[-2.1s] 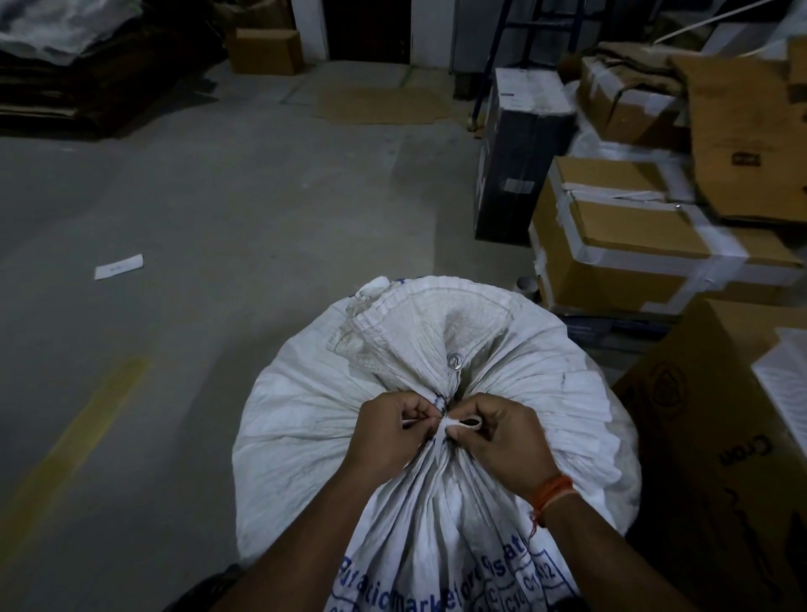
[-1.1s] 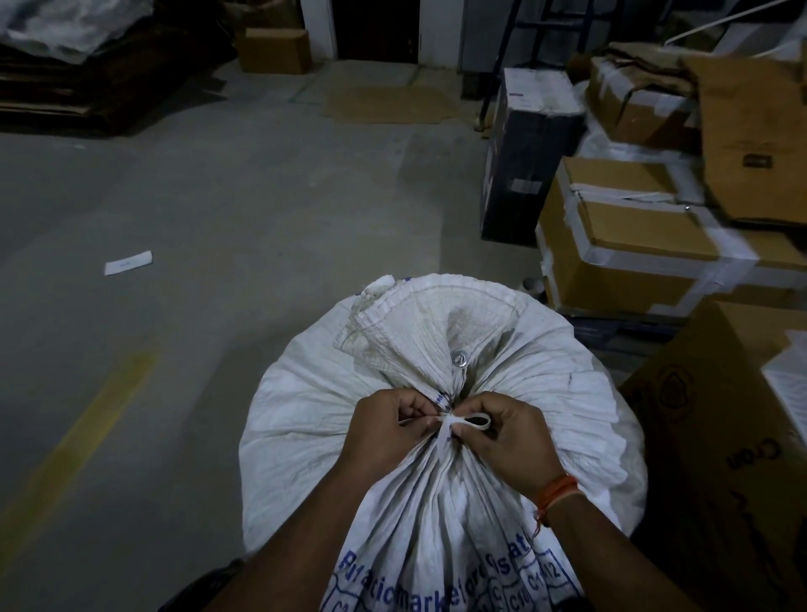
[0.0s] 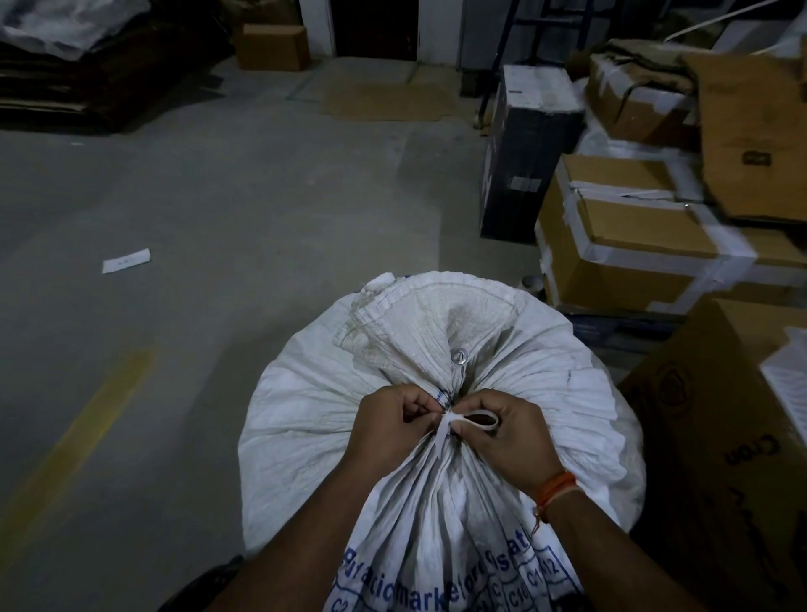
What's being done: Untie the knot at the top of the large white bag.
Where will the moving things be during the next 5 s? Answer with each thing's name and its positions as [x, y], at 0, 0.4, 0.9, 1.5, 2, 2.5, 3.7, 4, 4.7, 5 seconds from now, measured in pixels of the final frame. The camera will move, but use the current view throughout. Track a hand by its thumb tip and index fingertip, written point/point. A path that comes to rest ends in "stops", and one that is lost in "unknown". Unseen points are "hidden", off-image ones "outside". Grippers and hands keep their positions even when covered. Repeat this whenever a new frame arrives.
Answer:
right hand: [455, 423]/[456, 415] [457, 424]/[459, 415] [457, 426]/[460, 416] [456, 423]/[460, 417] [456, 423]/[459, 417] [455, 423]/[458, 416] [465, 426]/[467, 427] [463, 423]/[468, 426] [456, 423]/[464, 425] [453, 425]/[462, 428]

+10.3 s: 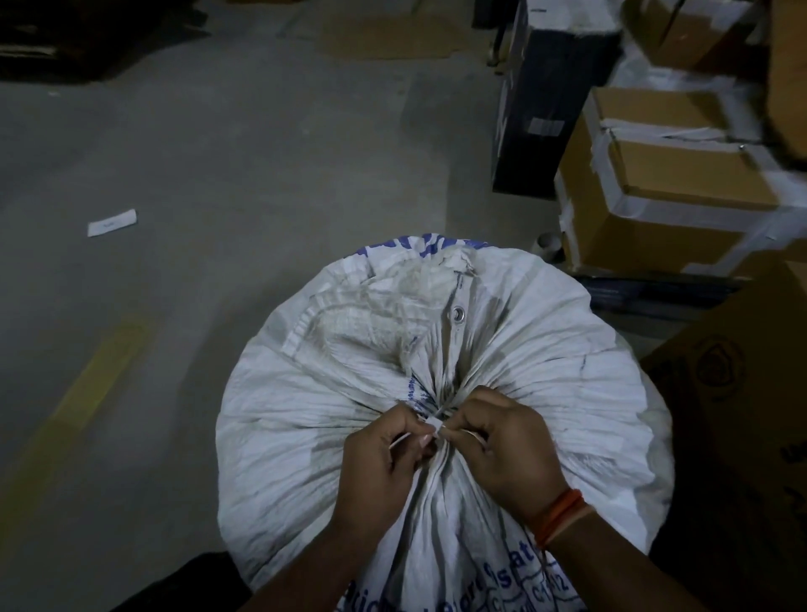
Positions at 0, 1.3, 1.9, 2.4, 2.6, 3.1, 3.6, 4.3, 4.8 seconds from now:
white rope tie: [434, 427] [451, 423] [454, 421] [455, 420] [456, 421] [458, 421] stops
left hand: [421, 428]/[428, 441] [438, 427]/[446, 426] stops
right hand: [444, 429]/[448, 436] [459, 428]/[467, 427] [470, 431]/[480, 436] [465, 430]/[473, 432] [460, 440]/[472, 432] [472, 431]/[479, 438] [484, 432]/[493, 440] [482, 434]/[486, 437] [499, 434]/[506, 434]

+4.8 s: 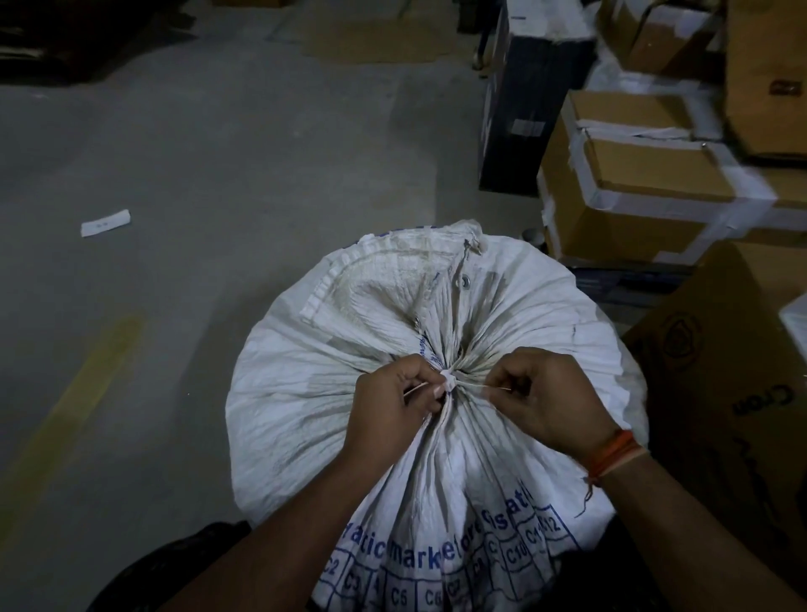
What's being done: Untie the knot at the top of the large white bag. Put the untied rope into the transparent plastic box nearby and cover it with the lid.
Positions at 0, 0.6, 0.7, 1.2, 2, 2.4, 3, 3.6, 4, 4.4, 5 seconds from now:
white rope tie: [450, 380] [443, 376] [443, 379] [440, 381] [574, 421] [767, 357] outside outside outside outside outside
left hand: [434, 387]/[439, 390] [435, 381]/[415, 366] [437, 382]/[415, 366] [422, 369]/[429, 368] [505, 421]/[529, 401] [604, 388]/[625, 367] [683, 411]/[699, 393] outside outside outside outside
right hand: [486, 395]/[492, 394] [471, 388]/[478, 388] [463, 387]/[471, 390] [457, 376]/[448, 369] [648, 416]/[656, 421] outside outside outside outside outside outside

